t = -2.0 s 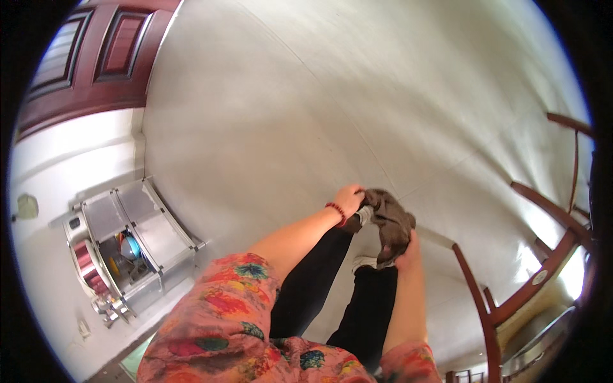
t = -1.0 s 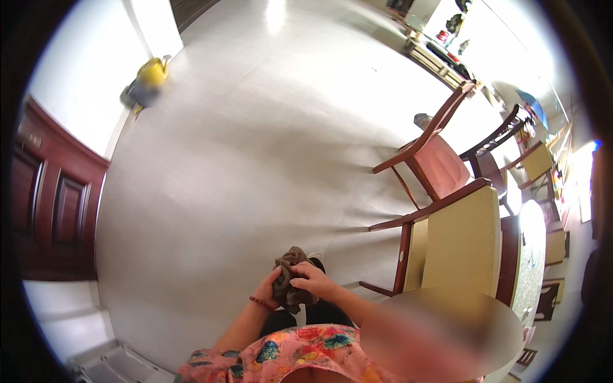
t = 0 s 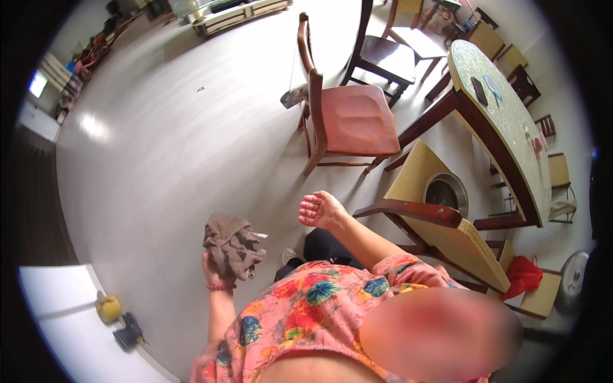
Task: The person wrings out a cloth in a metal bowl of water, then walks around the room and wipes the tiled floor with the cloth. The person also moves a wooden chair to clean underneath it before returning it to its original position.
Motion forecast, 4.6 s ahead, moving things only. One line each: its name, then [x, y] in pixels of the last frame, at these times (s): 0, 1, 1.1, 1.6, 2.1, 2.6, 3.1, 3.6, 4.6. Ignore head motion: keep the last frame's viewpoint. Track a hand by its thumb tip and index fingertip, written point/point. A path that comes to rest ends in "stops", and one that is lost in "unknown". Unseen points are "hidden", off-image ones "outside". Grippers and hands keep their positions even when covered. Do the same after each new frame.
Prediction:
brown cloth: [233, 246] [271, 105] [269, 102] [220, 82] [250, 49] [267, 15] [325, 5] [348, 1] outside
dark carved wooden chair: [388, 59] [388, 59] [388, 59] [388, 59] [388, 59] [388, 59] [388, 59] [384, 34] [383, 34]
left hand: [203, 252]/[221, 237] [255, 93]/[266, 96] [253, 90]/[264, 93] [207, 74]/[219, 75] [238, 41]/[248, 44] [262, 8]/[270, 12] outside/[332, 2] outside outside
right hand: [314, 195]/[306, 199] [321, 136]/[312, 138] [324, 138]/[318, 141] [342, 112]/[342, 116] [341, 46]/[341, 50] [345, 27]/[341, 31] [366, 48]/[352, 55] [373, 39]/[362, 32] [359, 28]/[352, 25]

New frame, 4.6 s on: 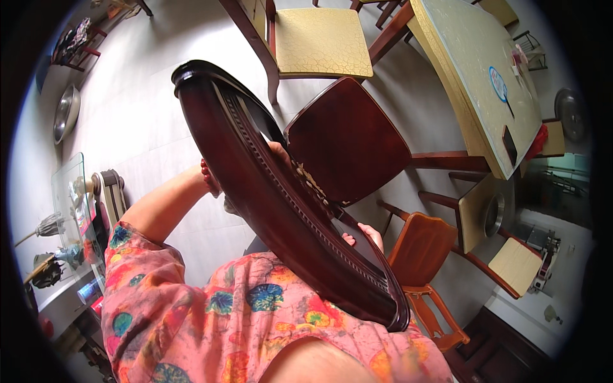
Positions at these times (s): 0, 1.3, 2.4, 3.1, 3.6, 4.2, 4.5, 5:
brown cloth: [231, 204] hidden [179, 258] [348, 208] [381, 171] [379, 167] [375, 159] [353, 152]
dark carved wooden chair: [345, 144] [268, 143] [260, 136] stops
left hand: [273, 169]/[289, 167] [127, 137]/[138, 128] [180, 249]/[185, 245] [344, 201]/[347, 196] [386, 158]/[391, 158] [344, 231]/[341, 231] [363, 220]/[359, 224] [324, 128]/[314, 131]
right hand: [359, 224]/[347, 233] [237, 212]/[228, 219] [309, 254]/[311, 246] [365, 281]/[362, 280] [385, 170]/[372, 166] [389, 159]/[388, 162] [385, 151]/[384, 153] [356, 154]/[356, 155]

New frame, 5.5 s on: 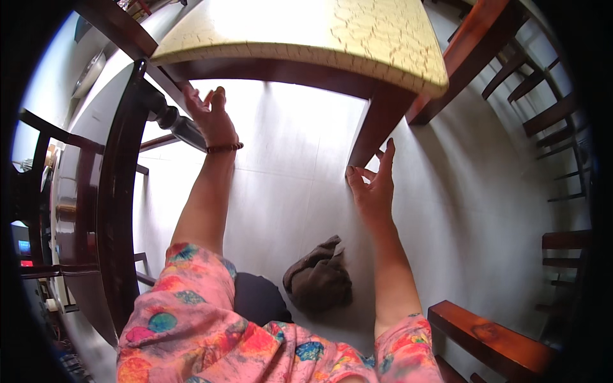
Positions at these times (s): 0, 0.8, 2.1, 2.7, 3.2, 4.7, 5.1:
brown cloth: [318, 279] [318, 279] [314, 160] [305, 202] [261, 246] [222, 225] [313, 264]
wooden chair with yellow seat: [302, 38] [371, 63] [364, 107] stops
left hand: [221, 90]/[189, 88] [254, 68]/[242, 62] [313, 116]/[296, 107] [277, 182]/[273, 180] [232, 197]/[231, 201] [198, 179]/[190, 175] [302, 264]/[315, 257]
right hand: [349, 168]/[389, 142] [370, 126]/[391, 112] [328, 220]/[340, 190] [337, 271]/[337, 253] [320, 292]/[311, 279] [269, 275]/[259, 259] [347, 299]/[339, 294]

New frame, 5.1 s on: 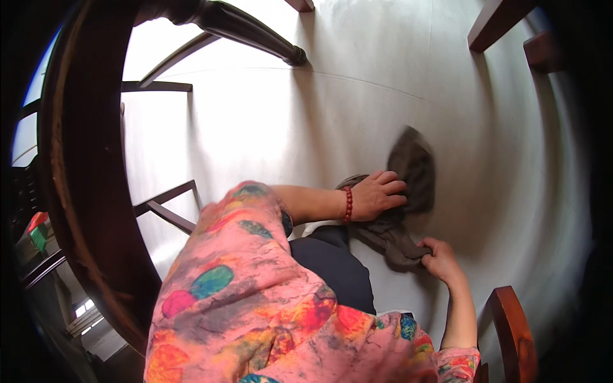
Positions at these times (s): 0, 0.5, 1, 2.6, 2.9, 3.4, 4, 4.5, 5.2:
brown cloth: [397, 206] [318, 168] [420, 147] [464, 246] [501, 218] [516, 197] [532, 174] [520, 173] [450, 273]
left hand: [385, 205]/[403, 200] [256, 162]/[240, 154] [434, 104]/[435, 72] [480, 240]/[485, 249] [507, 177]/[513, 170] [517, 164]/[526, 143] [515, 163]/[526, 145] [517, 153]/[534, 137] [448, 243]/[457, 252]
right hand: [425, 258]/[418, 249] [369, 244]/[365, 232] [428, 229]/[436, 224] [450, 254]/[462, 242] [520, 250]/[529, 250] [540, 210]/[548, 228] [552, 141]/[561, 126] [535, 158]/[536, 143] [459, 284]/[463, 276]

